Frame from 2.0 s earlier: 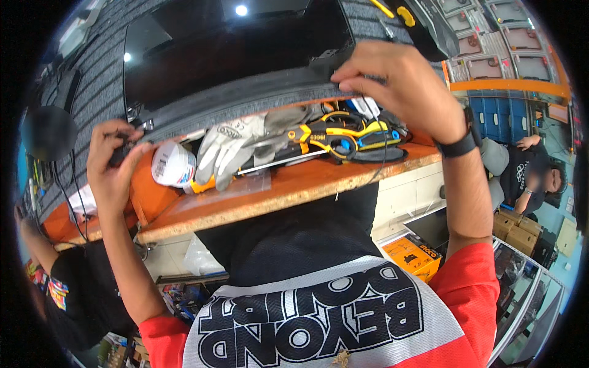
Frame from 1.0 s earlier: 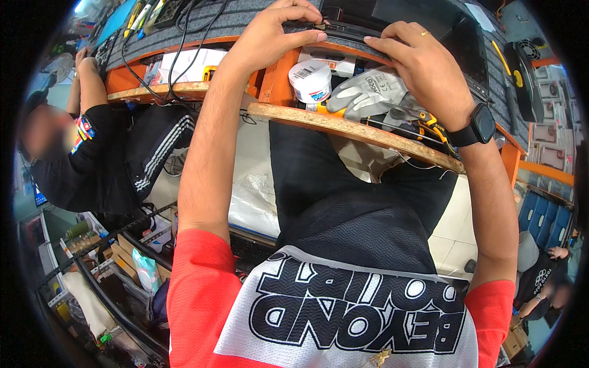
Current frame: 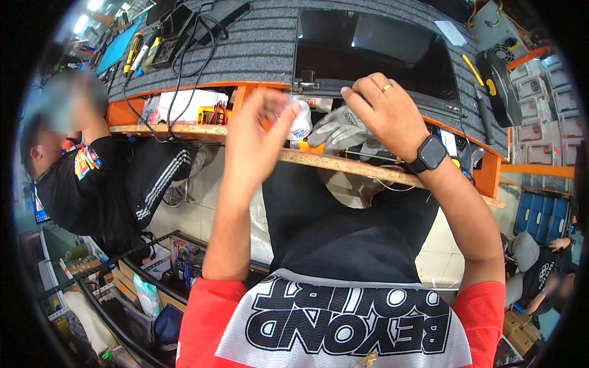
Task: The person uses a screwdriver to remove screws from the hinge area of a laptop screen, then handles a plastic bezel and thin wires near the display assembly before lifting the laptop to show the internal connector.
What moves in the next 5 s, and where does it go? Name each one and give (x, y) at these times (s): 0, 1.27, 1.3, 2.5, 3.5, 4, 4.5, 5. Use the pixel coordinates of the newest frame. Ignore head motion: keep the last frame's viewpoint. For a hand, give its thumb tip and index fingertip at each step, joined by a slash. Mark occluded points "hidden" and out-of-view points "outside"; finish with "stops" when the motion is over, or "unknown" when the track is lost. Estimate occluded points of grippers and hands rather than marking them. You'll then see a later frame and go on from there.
black laptop screen assembly: (377, 53) (386, 62) (386, 61) (390, 57) (379, 50) (381, 36) (381, 37) (373, 53)
thin yellow hand tool: (473, 70) (473, 70) (473, 70) (473, 70) (474, 62) (137, 56) hidden hidden
left hand: (296, 108)/(286, 104) (315, 73)/(325, 83) (314, 73)/(324, 82) (324, 78)/(329, 92) (364, 76)/(365, 94) (369, 75)/(373, 78) (374, 78)/(373, 75) (378, 72)/(388, 80)
right hand: (362, 109)/(352, 94) (438, 126)/(421, 118) (444, 123)/(428, 116) (443, 105)/(438, 110) (477, 66)/(482, 68) (147, 61)/(145, 55) (113, 75)/(101, 60) (436, 133)/(417, 118)

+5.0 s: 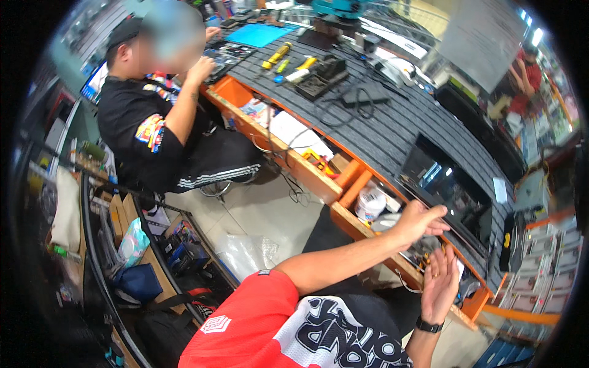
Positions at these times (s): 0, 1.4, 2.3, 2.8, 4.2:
black laptop screen assembly: (448, 191) (481, 195) (481, 196) (481, 200) (474, 202)
left hand: (445, 206)/(446, 213) (402, 232)/(420, 213) (394, 219)/(410, 206) (393, 220)/(413, 207) (374, 246)/(389, 220)
right hand: (457, 259)/(449, 245) (471, 283)/(475, 270) (472, 279)/(477, 267) (479, 284)/(474, 272) (462, 296)/(467, 280)

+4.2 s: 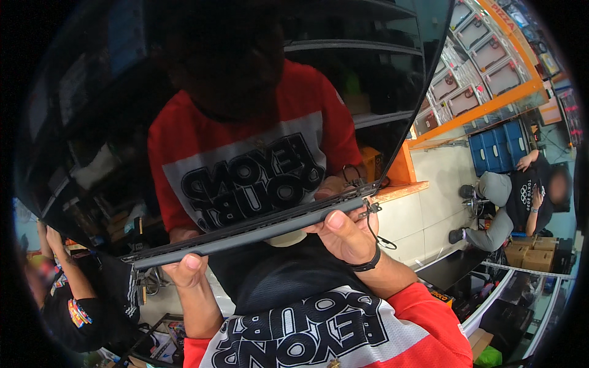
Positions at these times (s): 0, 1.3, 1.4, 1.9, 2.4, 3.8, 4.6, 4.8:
black laptop screen assembly: (235, 115) (229, 122) (228, 127) (228, 125) (214, 133) (222, 122) (233, 109) (245, 103)
left hand: (194, 264)/(175, 237) (208, 260)/(195, 231) (211, 262)/(197, 231) (208, 257)/(201, 237) (228, 248)/(212, 220) (240, 225)/(228, 206) (216, 224)/(220, 210) (200, 225)/(194, 206)
right hand: (334, 220)/(324, 193) (348, 196)/(333, 175) (347, 195)/(336, 178) (349, 192)/(339, 178) (316, 201)/(319, 184) (316, 198)/(315, 175) (323, 193)/(325, 168) (329, 189)/(329, 166)

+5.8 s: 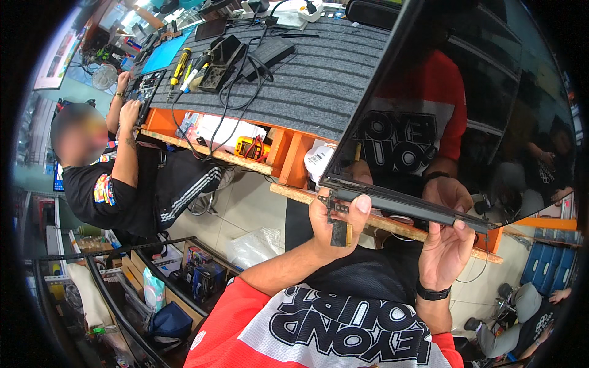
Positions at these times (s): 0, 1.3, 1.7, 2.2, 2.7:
black laptop screen assembly: (456, 120) (472, 123) (472, 127) (460, 124) (446, 114)
left hand: (360, 208)/(342, 180) (371, 208)/(363, 178) (362, 208)/(351, 175) (355, 196)/(343, 161) (354, 193)/(349, 169)

